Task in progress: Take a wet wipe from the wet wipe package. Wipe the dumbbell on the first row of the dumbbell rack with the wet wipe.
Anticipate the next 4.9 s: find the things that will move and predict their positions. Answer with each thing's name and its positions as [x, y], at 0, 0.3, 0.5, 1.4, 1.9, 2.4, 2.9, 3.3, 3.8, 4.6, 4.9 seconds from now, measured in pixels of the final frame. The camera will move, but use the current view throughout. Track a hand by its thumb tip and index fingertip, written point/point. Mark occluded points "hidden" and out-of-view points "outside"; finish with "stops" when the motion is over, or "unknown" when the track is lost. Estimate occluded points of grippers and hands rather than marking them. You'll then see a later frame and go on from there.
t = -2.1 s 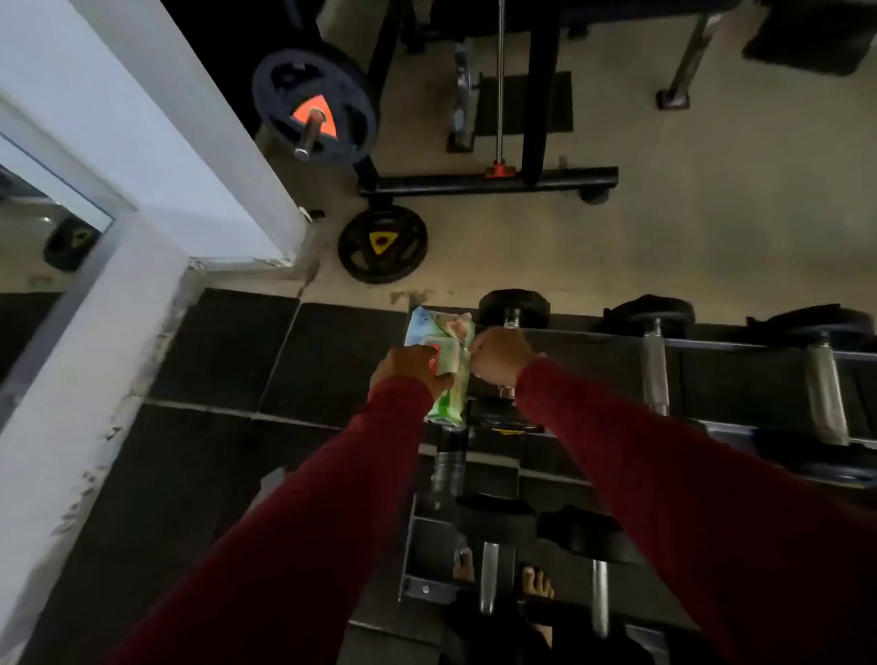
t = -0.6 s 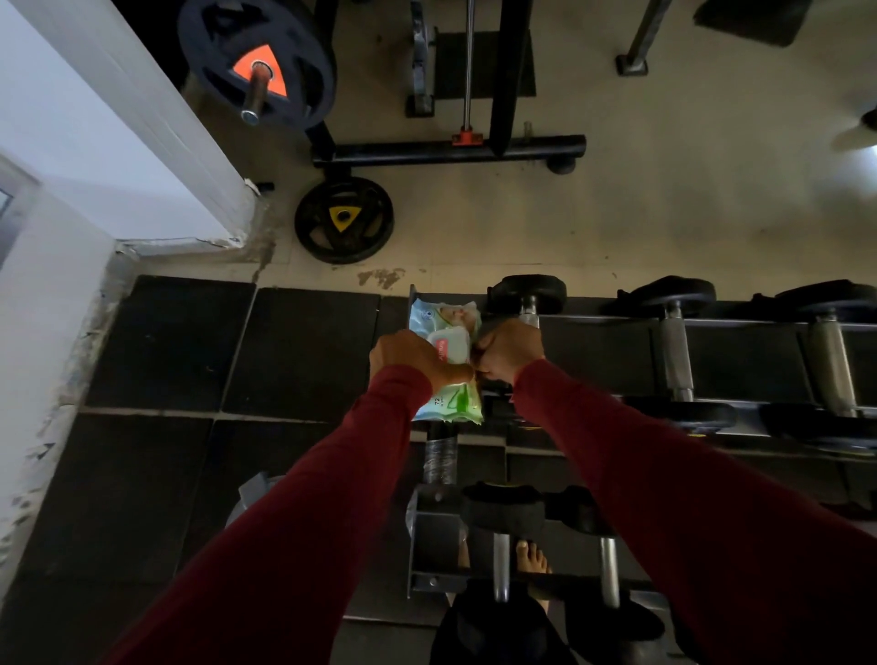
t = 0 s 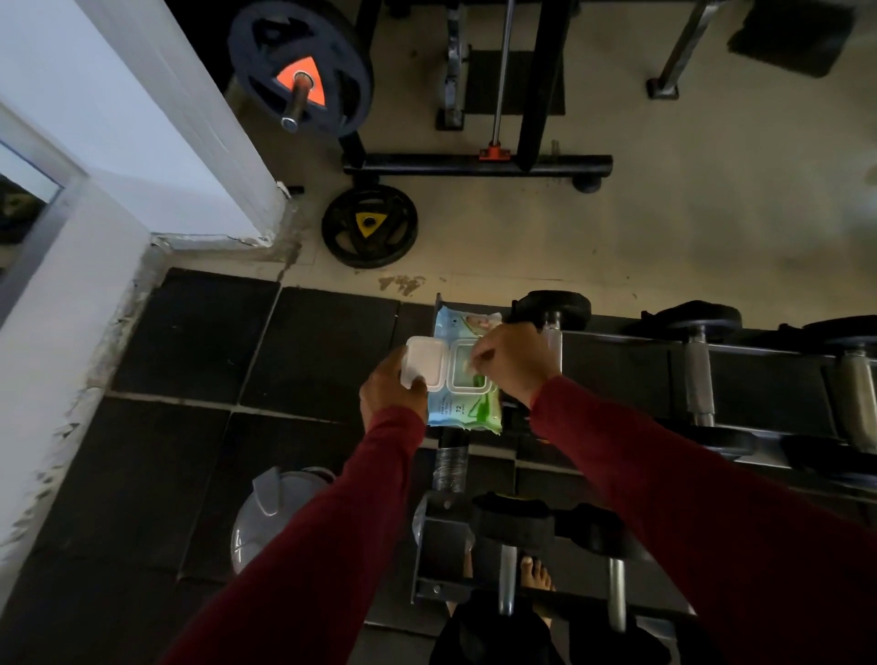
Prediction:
white wet wipe: hidden hidden hidden [470, 367] [519, 336] [570, 357] [541, 381] [559, 380] [576, 394] [553, 377] [523, 376]
left hand: [419, 379]/[403, 350] [432, 385]/[426, 360] [433, 385]/[428, 361] [436, 384]/[426, 356] [434, 380]/[426, 355] [493, 386]/[489, 362] [529, 414]/[522, 403] [534, 419]/[527, 405] [544, 426]/[529, 407] stops
right hand: [474, 360]/[473, 361] [469, 364]/[479, 355] [466, 359]/[472, 350] [474, 368]/[470, 356] [567, 299]/[554, 295] [586, 334]/[582, 327] [567, 382]/[567, 386] [562, 386]/[591, 388] [573, 391]/[586, 399] [557, 405]/[559, 393] [534, 387]/[534, 385]

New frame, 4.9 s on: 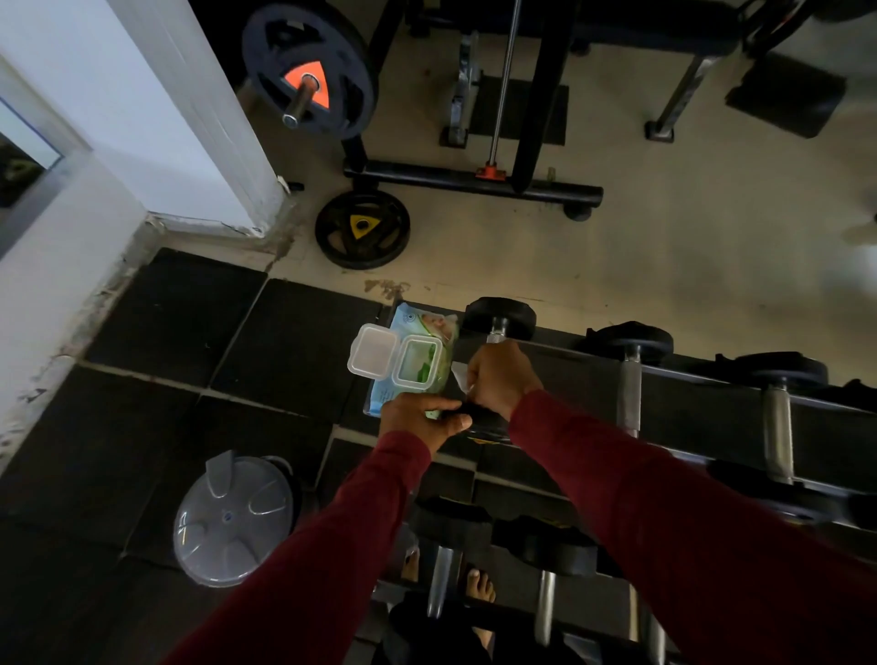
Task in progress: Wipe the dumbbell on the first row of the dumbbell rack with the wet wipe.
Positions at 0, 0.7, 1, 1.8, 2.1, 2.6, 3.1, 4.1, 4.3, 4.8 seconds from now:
white wet wipe: [462, 376] [476, 384] [492, 345] [515, 335] [498, 329] [485, 337] [486, 348] [492, 351] [484, 350] [475, 353]
left hand: [469, 422]/[458, 404] [472, 422]/[463, 403] [487, 442]/[471, 402] [476, 437]/[466, 398] [476, 436]/[466, 396] [477, 437]/[466, 398] [479, 434]/[469, 397] [498, 445]/[475, 399] stops
right hand: [471, 387]/[471, 385] [489, 403]/[489, 391] [496, 364]/[496, 356] [513, 345]/[503, 341] [513, 338]/[508, 330] [502, 342]/[493, 336] [505, 347]/[497, 333] [496, 349]/[502, 343] [489, 347]/[486, 341] [487, 341]/[481, 347]

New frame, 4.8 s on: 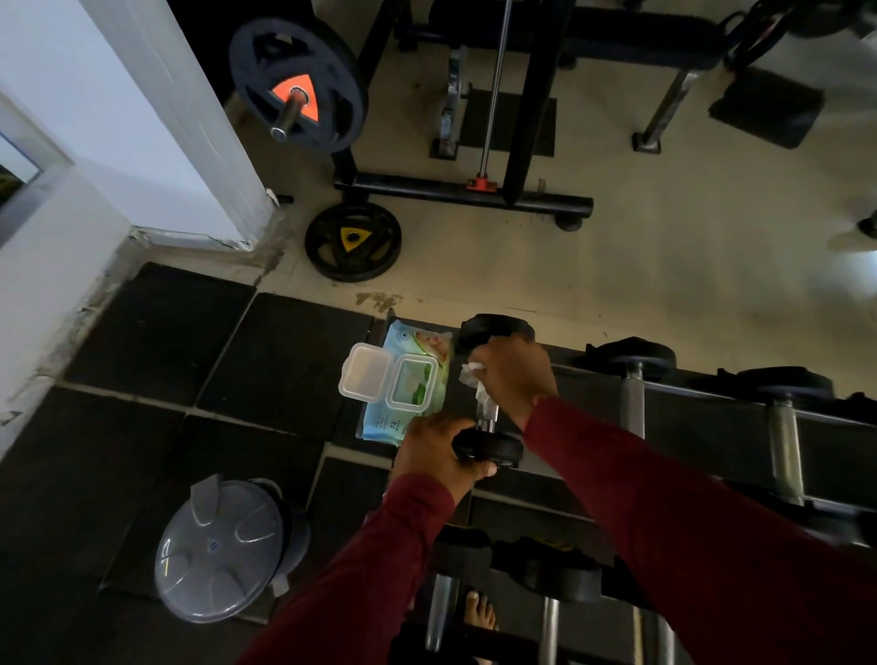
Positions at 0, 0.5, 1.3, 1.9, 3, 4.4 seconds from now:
white wet wipe: [473, 373] [526, 389] [508, 384] [492, 356] [548, 406] [615, 448]
left hand: [494, 467]/[476, 422] [512, 465]/[511, 429] [491, 466]/[489, 422] [482, 467]/[461, 421] [484, 442]/[485, 427] [642, 506]/[608, 460]
right hand: [485, 360]/[478, 366] [523, 385]/[523, 371] [502, 378]/[507, 369] [489, 356]/[486, 348] [550, 402]/[544, 384] [615, 440]/[620, 445]

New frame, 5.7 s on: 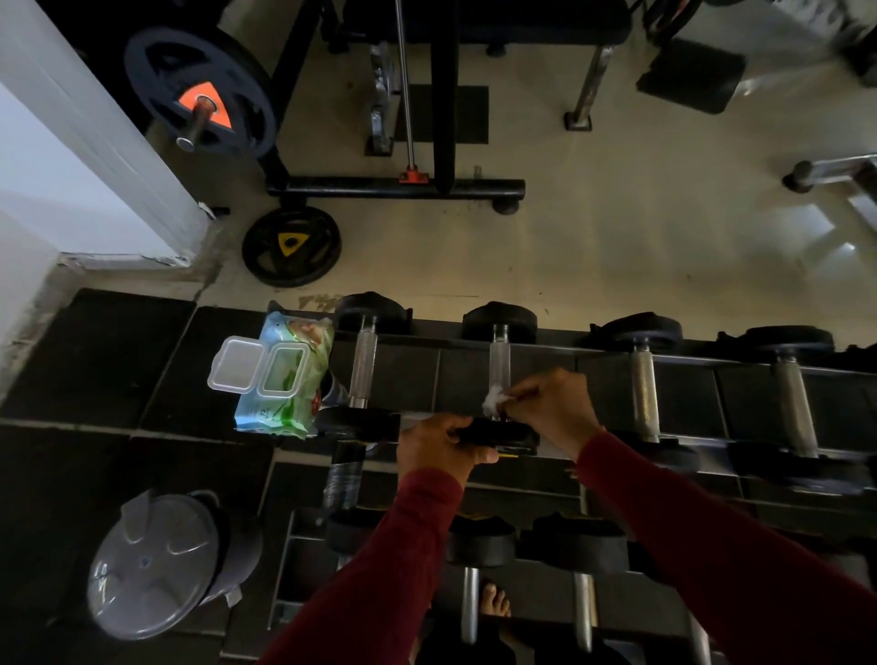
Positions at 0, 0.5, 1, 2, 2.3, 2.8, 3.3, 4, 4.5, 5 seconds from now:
white wet wipe: [496, 402] [506, 343] [514, 346] [484, 342] [475, 346] [519, 368] [497, 346] [503, 383] [518, 355] [511, 391]
left hand: [498, 459]/[474, 421] [496, 456]/[473, 419] [493, 457]/[471, 420] [500, 456]/[475, 420] [502, 458]/[476, 420] [497, 456]/[486, 414] [498, 455]/[484, 413] [529, 467]/[519, 411] [522, 453]/[520, 414] [507, 461]/[494, 417]
right hand: [502, 405]/[502, 397] [509, 338]/[517, 338] [511, 343]/[521, 347] [497, 339]/[491, 334] [483, 338]/[480, 342] [517, 370]/[516, 366] [509, 349]/[504, 340] [511, 376]/[503, 365] [518, 359]/[519, 346] [514, 393]/[511, 394]

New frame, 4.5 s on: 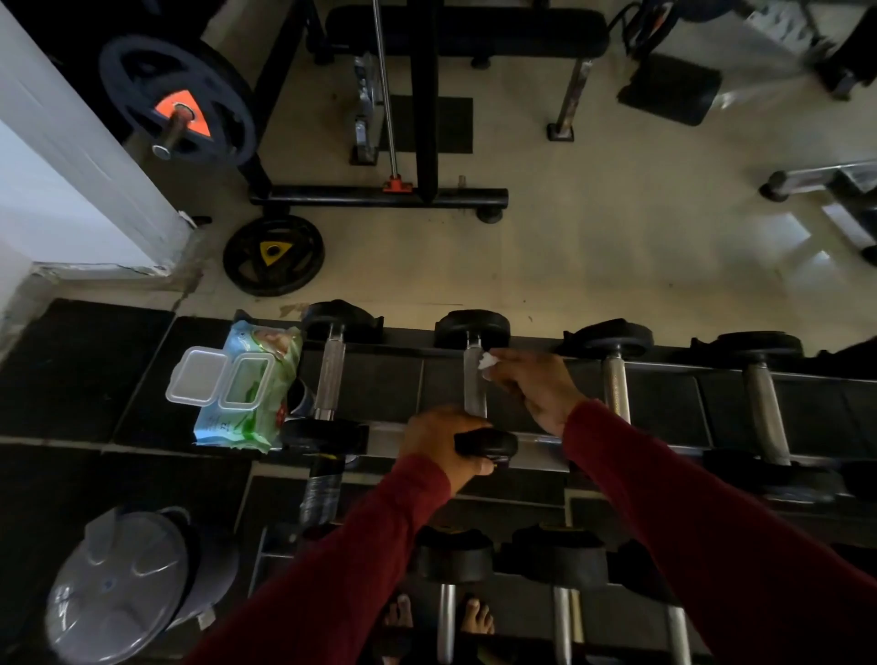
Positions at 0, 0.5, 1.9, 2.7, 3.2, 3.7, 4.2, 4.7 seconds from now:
white wet wipe: [488, 363] [482, 400] [554, 380] [596, 434] [598, 437] [610, 435] [624, 432] [632, 435]
left hand: [491, 465]/[489, 424] [476, 473]/[463, 428] [494, 451]/[485, 406] [639, 497]/[600, 454] [641, 493]/[596, 454] [641, 494]/[596, 457] [639, 490]/[607, 444] [640, 492]/[606, 446]
right hand: [487, 368]/[489, 354] [484, 402]/[482, 404] [553, 379]/[549, 366] [603, 429]/[609, 420] [609, 426]/[616, 418] [624, 439]/[624, 432] [635, 440]/[640, 439] [645, 437]/[655, 440]

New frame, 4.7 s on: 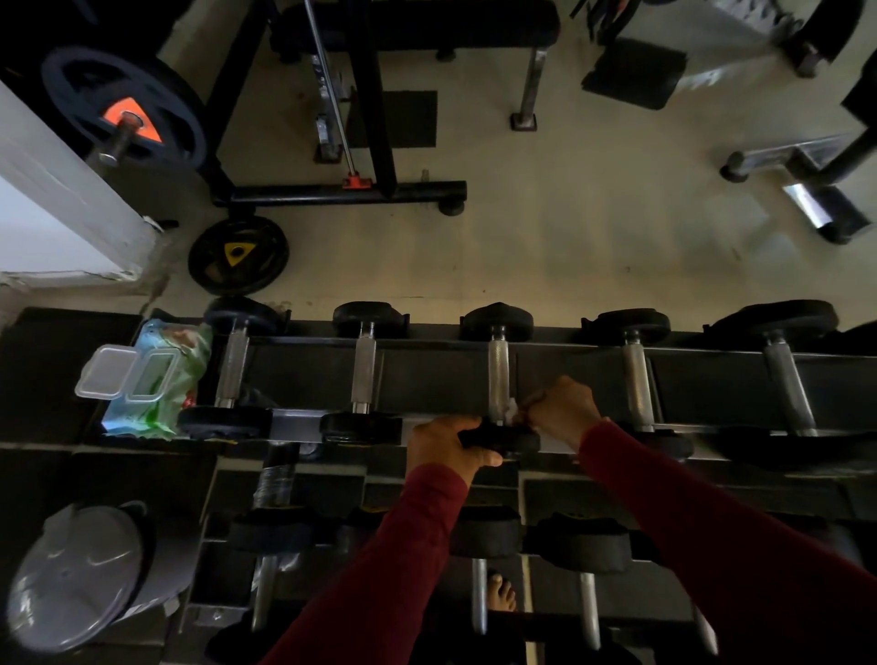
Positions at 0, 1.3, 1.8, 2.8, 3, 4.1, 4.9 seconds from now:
white wet wipe: [511, 411] [507, 342] [508, 341] [485, 340] [479, 339] [497, 350] [507, 354]
left hand: [504, 462]/[482, 422] [502, 458]/[483, 417] [498, 458]/[480, 420] [502, 458]/[482, 419] [502, 457]/[482, 418] [502, 459]/[483, 419] [517, 469]/[519, 426]
right hand: [522, 412]/[532, 414] [512, 336]/[514, 341] [510, 336]/[515, 337] [482, 344]/[484, 347] [479, 342]/[479, 343] [505, 352]/[503, 347] [510, 355]/[505, 339]

